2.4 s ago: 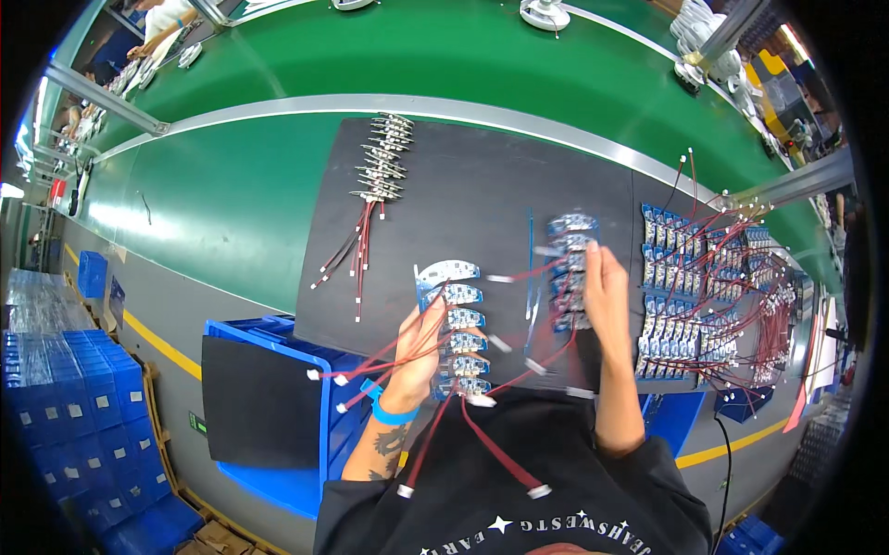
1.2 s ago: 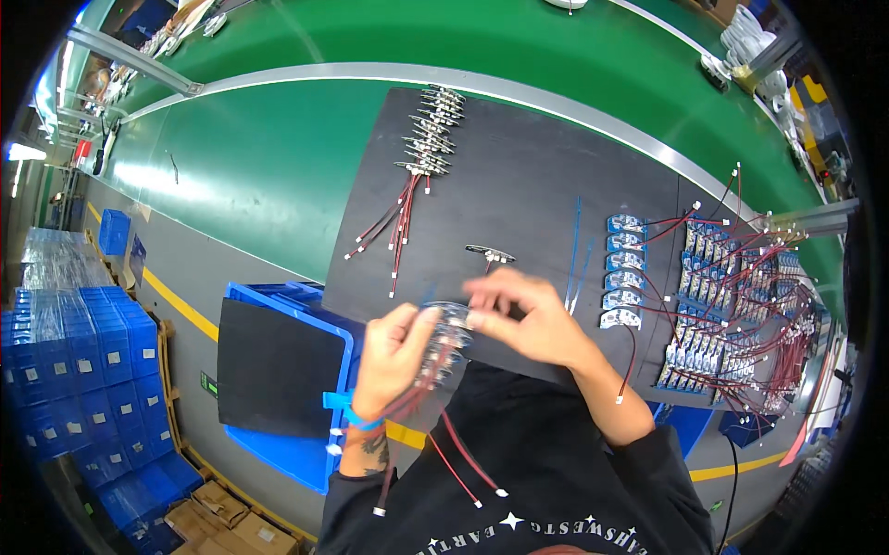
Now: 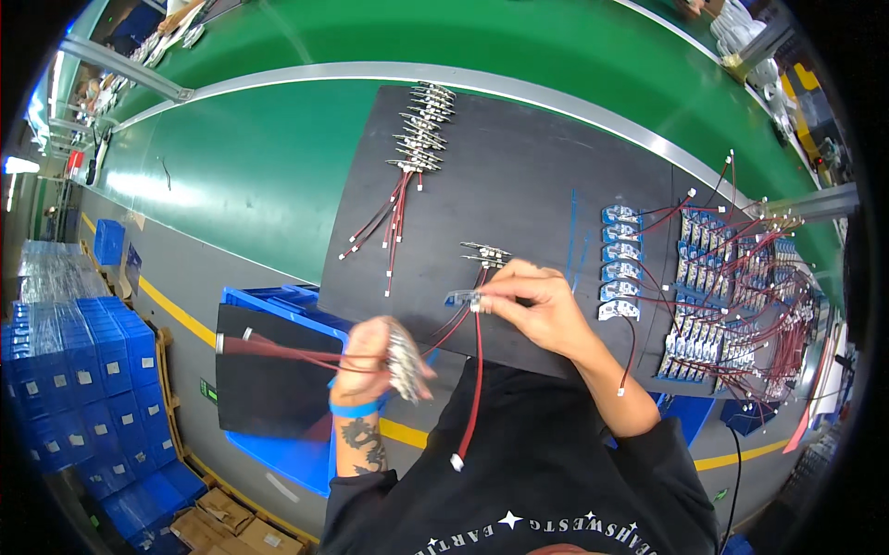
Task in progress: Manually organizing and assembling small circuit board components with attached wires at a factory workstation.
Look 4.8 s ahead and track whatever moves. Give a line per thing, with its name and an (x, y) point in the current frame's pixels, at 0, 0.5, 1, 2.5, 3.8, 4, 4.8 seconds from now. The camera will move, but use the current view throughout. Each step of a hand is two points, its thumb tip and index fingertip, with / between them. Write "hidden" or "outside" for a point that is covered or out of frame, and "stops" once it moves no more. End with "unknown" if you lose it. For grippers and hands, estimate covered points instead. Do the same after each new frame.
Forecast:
strip of wired circuit boards: (403, 364) (451, 367) (440, 357) (479, 271) (424, 293) (399, 210) (402, 200)
thin blue edge strip: hidden (455, 297) (432, 295) hidden (550, 262) stops
left hand: (387, 334)/(404, 349) (433, 349)/(446, 365) (417, 354)/(435, 340) (471, 349)/(452, 367) (423, 325)/(417, 322) (398, 245)/(392, 244) (400, 233)/(390, 228)
right hand: (486, 305)/(481, 290) (480, 344)/(470, 332) (470, 347)/(459, 327) (466, 335)/(464, 304) (452, 288)/(447, 269) (421, 202)/(418, 184) (627, 314)/(651, 288)

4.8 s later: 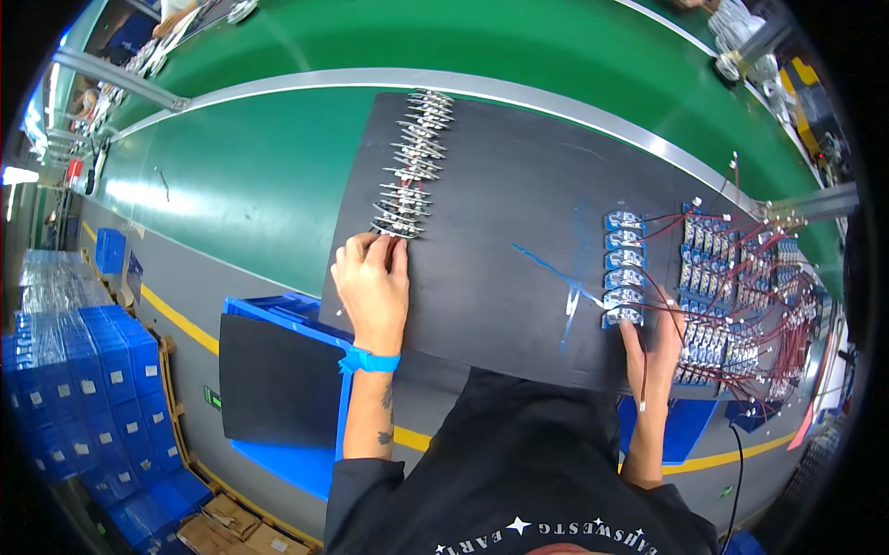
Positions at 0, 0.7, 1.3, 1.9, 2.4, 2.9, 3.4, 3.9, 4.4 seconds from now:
strip of wired circuit boards: (624, 269) (527, 283) (530, 305) (514, 289) (617, 215) (614, 224) (525, 326) (517, 352) (496, 322)
thin blue edge strip: hidden (555, 283) (561, 306) (547, 305) (623, 252) (622, 271) (560, 350) (544, 387) (610, 294)
left hand: (401, 244)/(390, 239) (503, 268)/(522, 271) (511, 289)/(534, 297) (497, 274)/(518, 304) (485, 235)/(488, 256) (524, 309)/(508, 308) (491, 265)/(522, 283) (498, 295)/(519, 327) (466, 297)/(465, 320)
right hand: (631, 320)/(655, 293) (575, 358)/(579, 340) (523, 392)/(526, 394) (546, 293)/(530, 329) (629, 234)/(601, 259) (622, 260)/(593, 283) (548, 358)/(544, 378) (533, 345)/(542, 355) (612, 246)/(631, 235)

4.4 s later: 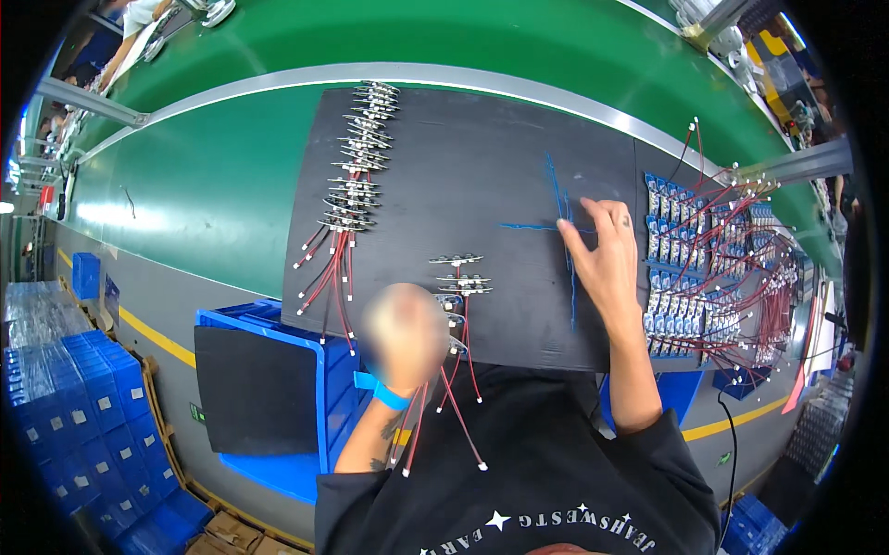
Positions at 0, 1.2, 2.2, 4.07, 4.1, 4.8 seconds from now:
strip of wired circuit boards: (456, 308) (467, 283) (454, 288) (341, 265) stops
strip of wired circuit boards: (657, 314) (657, 314) (657, 314) (666, 312) (668, 318) (516, 325)
strip of wired circuit boards: (686, 312) (686, 312) (686, 312) (692, 316) (691, 321) (566, 326)
thin blue edge strip: (571, 271) (571, 250) stops
left hand: (420, 285)/(423, 308) (503, 301)/(461, 287) (469, 337)/(444, 324) (478, 353)/(487, 343) (510, 358)/(521, 349) (492, 292)/(512, 283)
right hand: (569, 222)/(588, 209) (493, 305)/(487, 281) (478, 272)/(467, 252) (639, 352)/(661, 349) (639, 360)/(659, 357) (590, 284)/(572, 277)

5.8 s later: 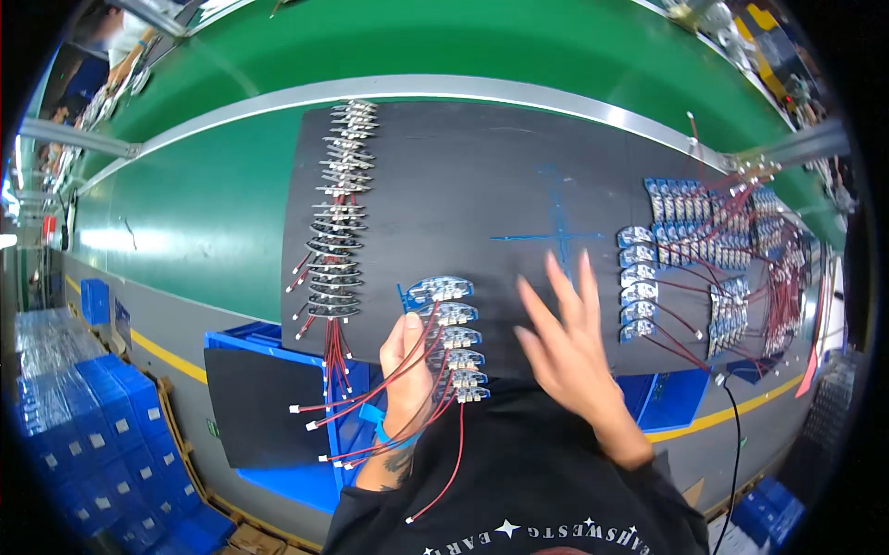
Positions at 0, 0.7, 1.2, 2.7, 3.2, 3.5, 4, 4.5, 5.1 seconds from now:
strip of wired circuit boards: (453, 340) (416, 366) (415, 395) (454, 367) (368, 364) (431, 374) (369, 365) (467, 389) (426, 117)
thin blue edge strip: hidden hidden hidden (436, 296) (304, 303) (308, 296) (314, 286) (430, 306) (510, 276)
left hand: (412, 313)/(439, 304) (383, 303)/(414, 323) (390, 310)/(427, 358) (432, 344)/(453, 329) (336, 352)/(366, 351) (412, 367)/(433, 367) (338, 353)/(371, 357) (444, 395)/(456, 413) (500, 358)/(478, 362)
right hand: (528, 334)/(528, 286) (482, 257)/(476, 243) (473, 289)/(465, 273) (472, 354)/(455, 331) (473, 271)/(469, 258) (460, 357)/(449, 333) (482, 288)/(468, 268) (479, 387)/(462, 379) (485, 322)/(479, 291)

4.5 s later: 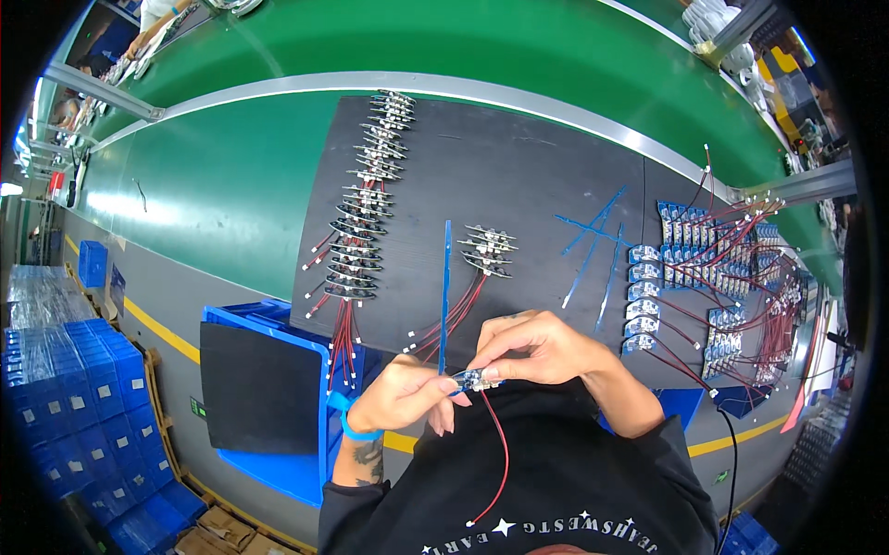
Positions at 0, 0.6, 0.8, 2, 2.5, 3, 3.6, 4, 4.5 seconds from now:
strip of wired circuit boards: (476, 379) (456, 120) stops
strip of wired circuit boards: (642, 298) (642, 298) (642, 298) (642, 298) (625, 316) (594, 293) (565, 292) (565, 284) (613, 215)
thin blue edge strip: (446, 297) (524, 277) (580, 244) hidden hidden hidden hidden hidden hidden
thin blue edge strip: hidden hidden hidden hidden hidden (621, 286) (588, 292) (585, 304) (606, 263)
left hand: (452, 385)/(460, 405) (508, 354)/(485, 357) (496, 317)/(462, 308) (501, 173)/(475, 151) (622, 323)/(626, 332) (574, 297)/(582, 294) (540, 263)/(564, 283) (535, 259)/(556, 281) (480, 200)/(484, 223)
right hand: (487, 378)/(472, 369) (498, 317)/(495, 288) (571, 279)/(586, 258) (633, 349)/(655, 330) (645, 363)/(651, 344) (646, 341)/(603, 317) (556, 354)/(557, 371) (572, 305)/(562, 338) (607, 243)/(581, 277)

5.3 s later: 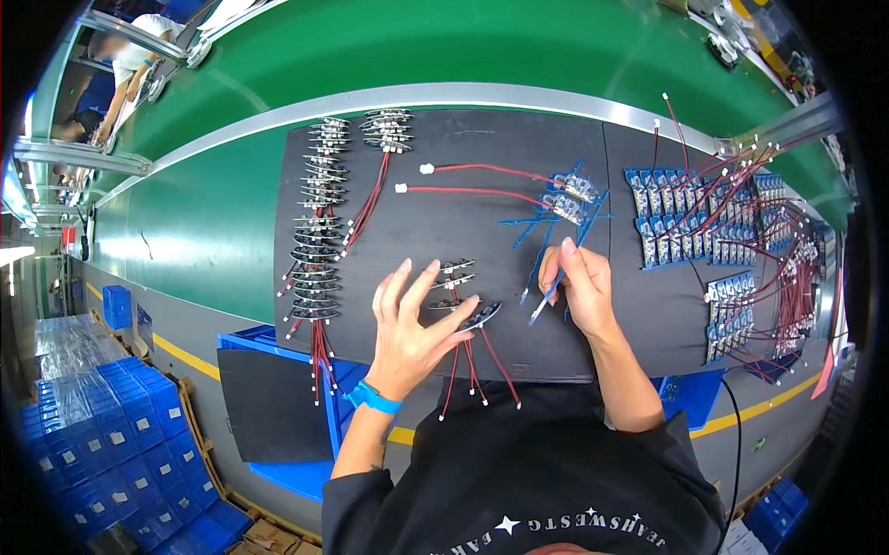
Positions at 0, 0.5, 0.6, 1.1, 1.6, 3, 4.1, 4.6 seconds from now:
strip of wired circuit boards: (571, 198) (479, 333) (488, 341) (464, 329) (462, 311) (438, 338) (378, 182) (378, 182)
blue panel of wired circuit boards: (667, 216) (667, 216) (667, 216) (667, 216) (667, 216) (667, 216) (672, 217) (596, 268)
thin blue edge strip: (569, 258) (501, 374) (507, 380) (569, 295) (590, 247) (590, 247) (590, 247) hidden
left hand: (463, 332)/(471, 305) (438, 291)/(460, 321) (452, 309)/(466, 336) (452, 329)/(444, 341) (488, 333)/(461, 316) (439, 371)/(431, 364) (506, 295)/(495, 314) (512, 236)/(572, 259)
right hand: (569, 240)/(546, 281) (487, 381)/(499, 379) (492, 363)/(502, 362) (568, 254)/(586, 262) (493, 334)/(486, 316) (458, 329)/(450, 314) (655, 240)/(686, 225) (616, 334)/(630, 301)

